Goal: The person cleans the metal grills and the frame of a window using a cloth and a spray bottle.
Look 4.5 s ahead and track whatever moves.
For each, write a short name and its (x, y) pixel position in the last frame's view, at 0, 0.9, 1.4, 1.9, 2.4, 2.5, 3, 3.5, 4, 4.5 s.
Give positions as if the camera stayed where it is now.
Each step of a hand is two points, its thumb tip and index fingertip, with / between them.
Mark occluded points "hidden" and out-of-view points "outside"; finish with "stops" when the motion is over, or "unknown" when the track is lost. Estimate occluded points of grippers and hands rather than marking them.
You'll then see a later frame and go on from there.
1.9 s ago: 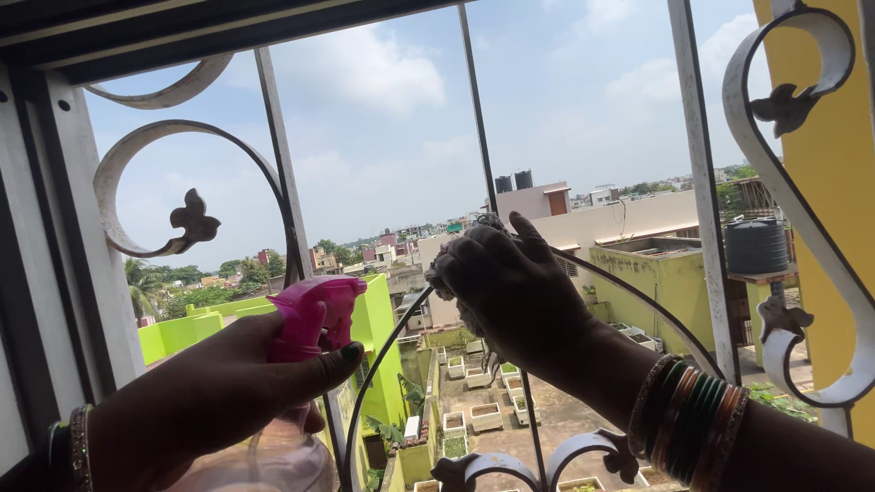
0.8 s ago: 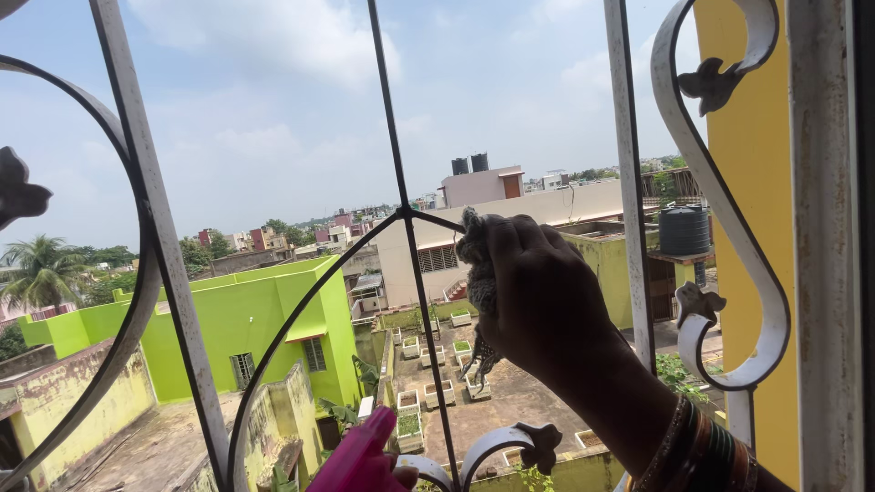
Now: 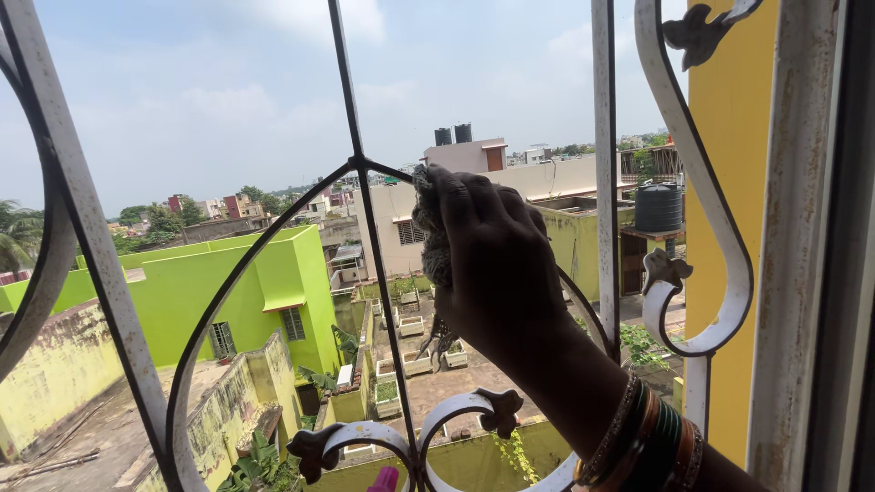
pink spray bottle: (384, 481) (398, 337) (385, 345) (374, 362) (382, 368) (379, 372) (381, 373) (380, 374) (385, 371) (386, 385)
grey cleaning cloth: (433, 253) (431, 209) (448, 242) (437, 243) (442, 246) (453, 259) (439, 259) (521, 300) (533, 315) (544, 328)
left hand: (358, 373)/(355, 366) (427, 286)/(383, 201) (428, 305)/(415, 227) (418, 314)/(412, 265) (428, 317)/(420, 266) (429, 320)/(420, 272) (434, 317)/(427, 252) (434, 321)/(431, 248) (438, 322)/(434, 245) (434, 329)/(419, 250)
right hand: (448, 248)/(438, 162) (444, 239)/(436, 163) (454, 248)/(443, 170) (440, 247)/(427, 163) (457, 250)/(450, 173) (464, 254)/(449, 178) (451, 249)/(444, 181) (531, 321)/(529, 231) (542, 329)/(548, 241) (549, 353)/(565, 274)

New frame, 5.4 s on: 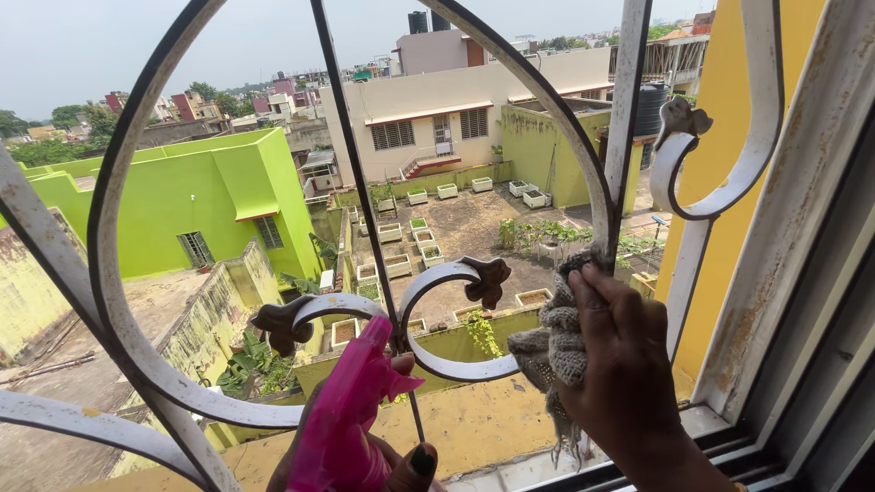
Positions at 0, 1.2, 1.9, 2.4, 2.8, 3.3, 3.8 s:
pink spray bottle: (349, 424) (381, 472) (374, 465) (375, 463) (388, 453) (391, 449) (385, 459)
grey cleaning cloth: (558, 342) (485, 392) (427, 380) (419, 364) (480, 416) (404, 319) (444, 315)
left hand: (426, 436)/(362, 329) (427, 480)/(383, 411) (379, 421)/(386, 408) (396, 425)/(405, 411) (400, 419)/(407, 407) (407, 416)/(413, 406) (405, 427)/(411, 418)
right hand: (562, 368)/(578, 270) (495, 406)/(486, 344) (417, 396)/(422, 307) (414, 379)/(419, 303) (477, 402)/(449, 354) (398, 325)/(384, 268) (439, 318)/(425, 278)

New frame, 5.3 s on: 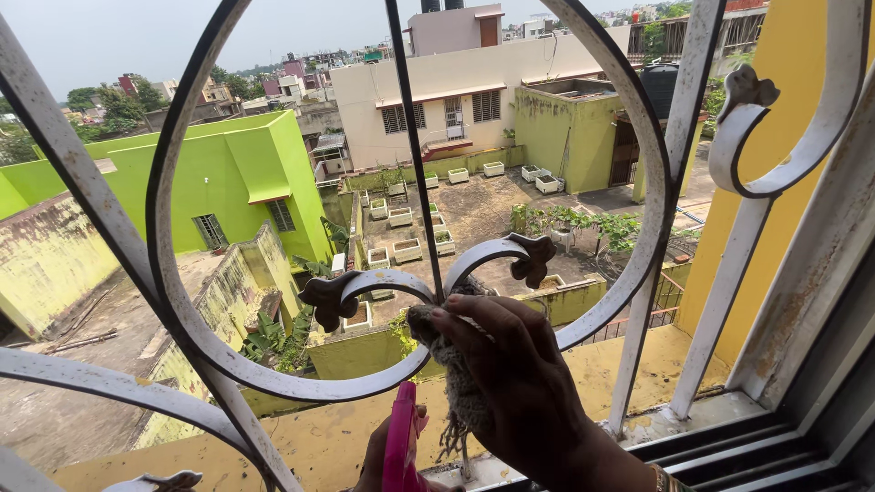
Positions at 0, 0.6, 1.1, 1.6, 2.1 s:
pink spray bottle: (401, 444) (399, 456) (384, 488) outside outside
grey cleaning cloth: (455, 369) (455, 410) (461, 462) (446, 407) (460, 460)
left hand: (412, 413)/(420, 403) (407, 428)/(411, 411) outside/(392, 427) outside/(386, 418) outside/(384, 421)
right hand: (456, 371)/(448, 318) (459, 410)/(441, 365) (455, 469)/(436, 436) (451, 392)/(457, 373) (450, 457)/(470, 433)

